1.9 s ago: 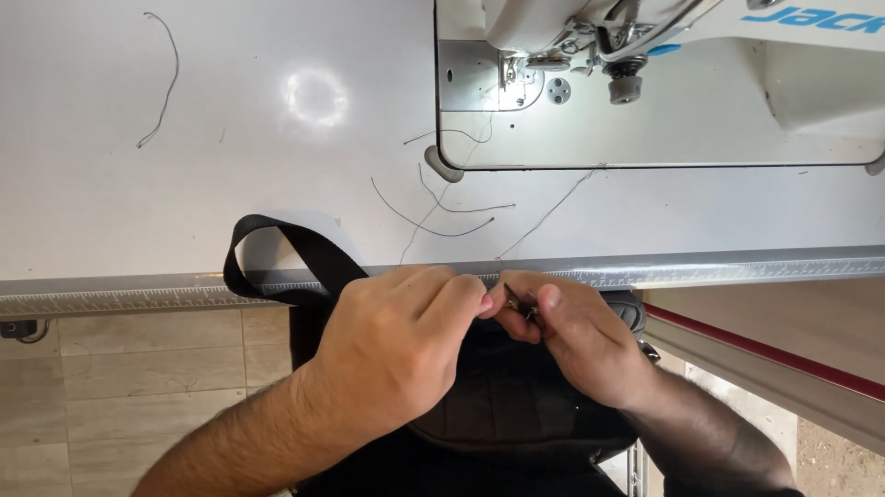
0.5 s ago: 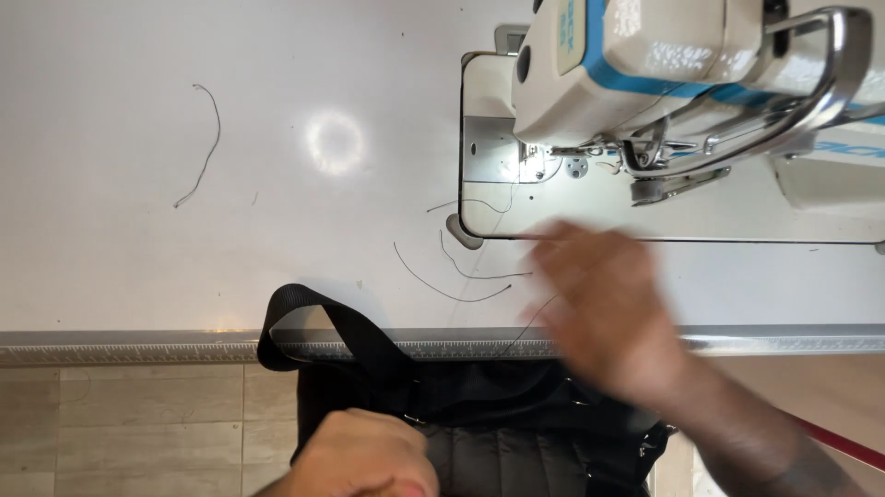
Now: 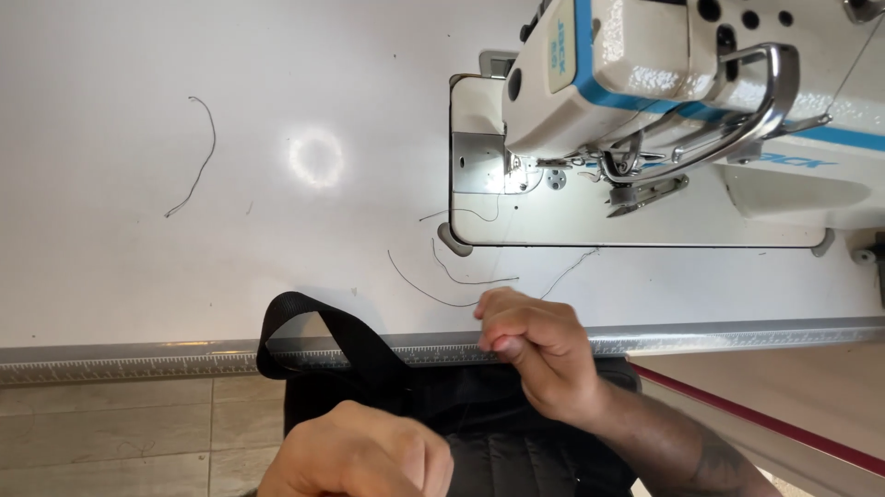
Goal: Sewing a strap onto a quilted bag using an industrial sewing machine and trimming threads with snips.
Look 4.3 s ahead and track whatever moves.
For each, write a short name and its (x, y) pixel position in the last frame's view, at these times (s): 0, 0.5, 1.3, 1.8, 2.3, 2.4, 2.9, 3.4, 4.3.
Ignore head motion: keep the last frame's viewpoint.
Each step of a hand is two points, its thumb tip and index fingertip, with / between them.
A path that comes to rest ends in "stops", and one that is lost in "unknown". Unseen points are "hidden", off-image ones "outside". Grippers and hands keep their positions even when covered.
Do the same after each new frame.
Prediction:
left hand: outside (370, 395)/(422, 341) (516, 458)/(533, 461) unknown
right hand: (496, 344)/(481, 356) (444, 412)/(433, 401) (596, 430)/(617, 430) (614, 311)/(611, 287) (599, 236)/(634, 204) (595, 238)/(628, 207) (547, 200)/(584, 179) (544, 195)/(582, 171) (547, 194)/(586, 165)

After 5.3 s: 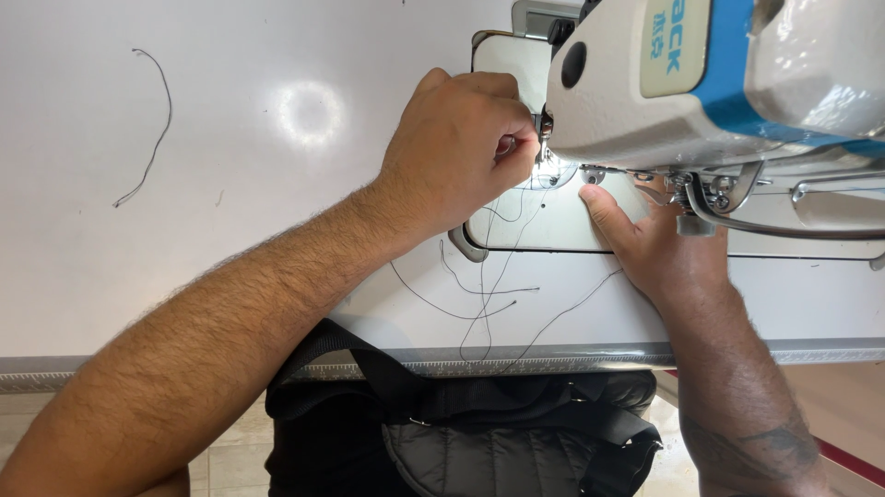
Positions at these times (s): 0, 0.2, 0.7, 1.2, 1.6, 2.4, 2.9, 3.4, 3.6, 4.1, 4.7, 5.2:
dark thread scrap: (445, 311) (445, 311) (445, 311) (445, 311) (445, 311) (445, 311) (445, 311) (445, 311) (445, 311) (341, 259) (185, 166) (168, 175)
dark thread scrap: (474, 291) (474, 291) (474, 291) (474, 291) (474, 291) (474, 291) (474, 291) (474, 291) (474, 291) (275, 239) (195, 241) (125, 242)
long gray thread scrap: (560, 313) (560, 313) (560, 313) (560, 313) (560, 313) (560, 313) (560, 313) (560, 313) (560, 313) (560, 313) (586, 275) (807, 316)
sewing machine needle thread: (485, 297) (485, 297) (485, 301) (485, 296) (485, 301) (655, 212) (682, 271) (682, 270) (695, 272) (743, 279) stops
left hand: (519, 142)/(510, 169) (521, 142)/(511, 172) (534, 146)/(517, 165) (536, 153)/(502, 162) (543, 152)/(520, 164) (487, 161)/(480, 178) (477, 148)/(473, 165) (504, 219)/(484, 169) (408, 63)/(412, 28) (289, 237)/(226, 204) (237, 231)/(146, 164) (437, 403)/(435, 357)
right hand: (587, 192)/(631, 153) (586, 192)/(627, 145) (587, 188)/(648, 167) (567, 178)/(585, 107) (526, 167)/(591, 96) (824, 289)/(818, 288) (849, 336)/(856, 340) (834, 338)/(839, 335) (838, 332)/(859, 329) (657, 382)/(669, 356) (561, 401)/(568, 326) (637, 355)/(668, 309)

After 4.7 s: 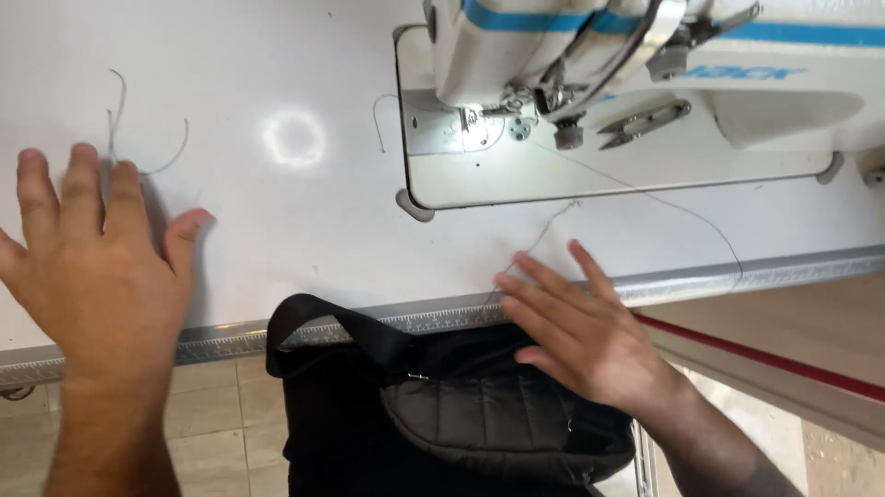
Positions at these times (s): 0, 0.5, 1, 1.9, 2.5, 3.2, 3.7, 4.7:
gray quilted bag with black straps: (491, 407) (491, 407) (491, 407) (503, 413) (455, 448) (259, 481) (284, 396) outside
dark thread scrap: (184, 240) (124, 251) stops
long gray thread scrap: (543, 232) (755, 237) stops
sewing machine needle thread: (650, 195) (650, 195) (686, 215) (666, 195) stops
left hand: (202, 212)/(126, 168) (396, 347)/(383, 301) unknown
right hand: (529, 346)/(516, 271) (574, 282)/(598, 238) (692, 272)/(704, 260) (652, 356)/(672, 323) outside outside (401, 493)/(370, 428) outside

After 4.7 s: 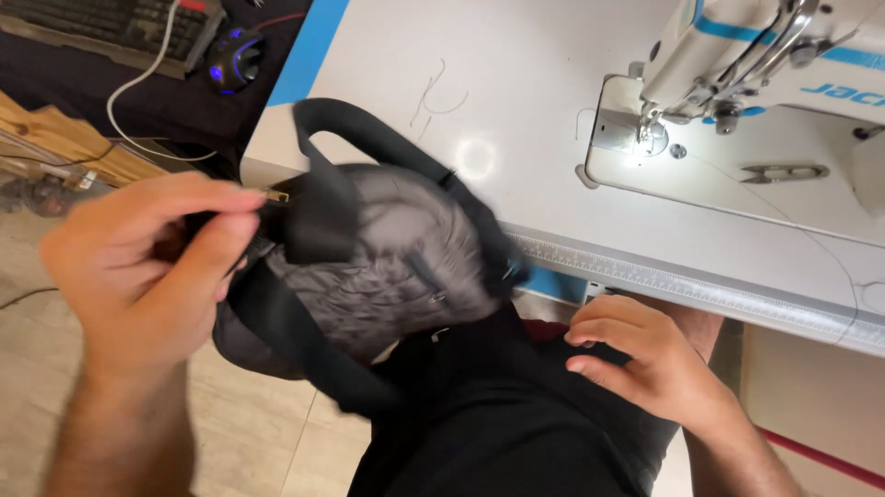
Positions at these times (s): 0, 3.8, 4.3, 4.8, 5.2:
gray quilted bag with black straps: (373, 269) hidden (452, 133) (255, 102) (295, 155)
metal thread snips: (785, 174) (566, 193) (601, 280) (641, 253) (783, 213)
right hand: (571, 368)/(572, 344) (541, 192)/(572, 176) (571, 291)/(599, 261) (608, 260)/(640, 242) (765, 214)/(793, 210)

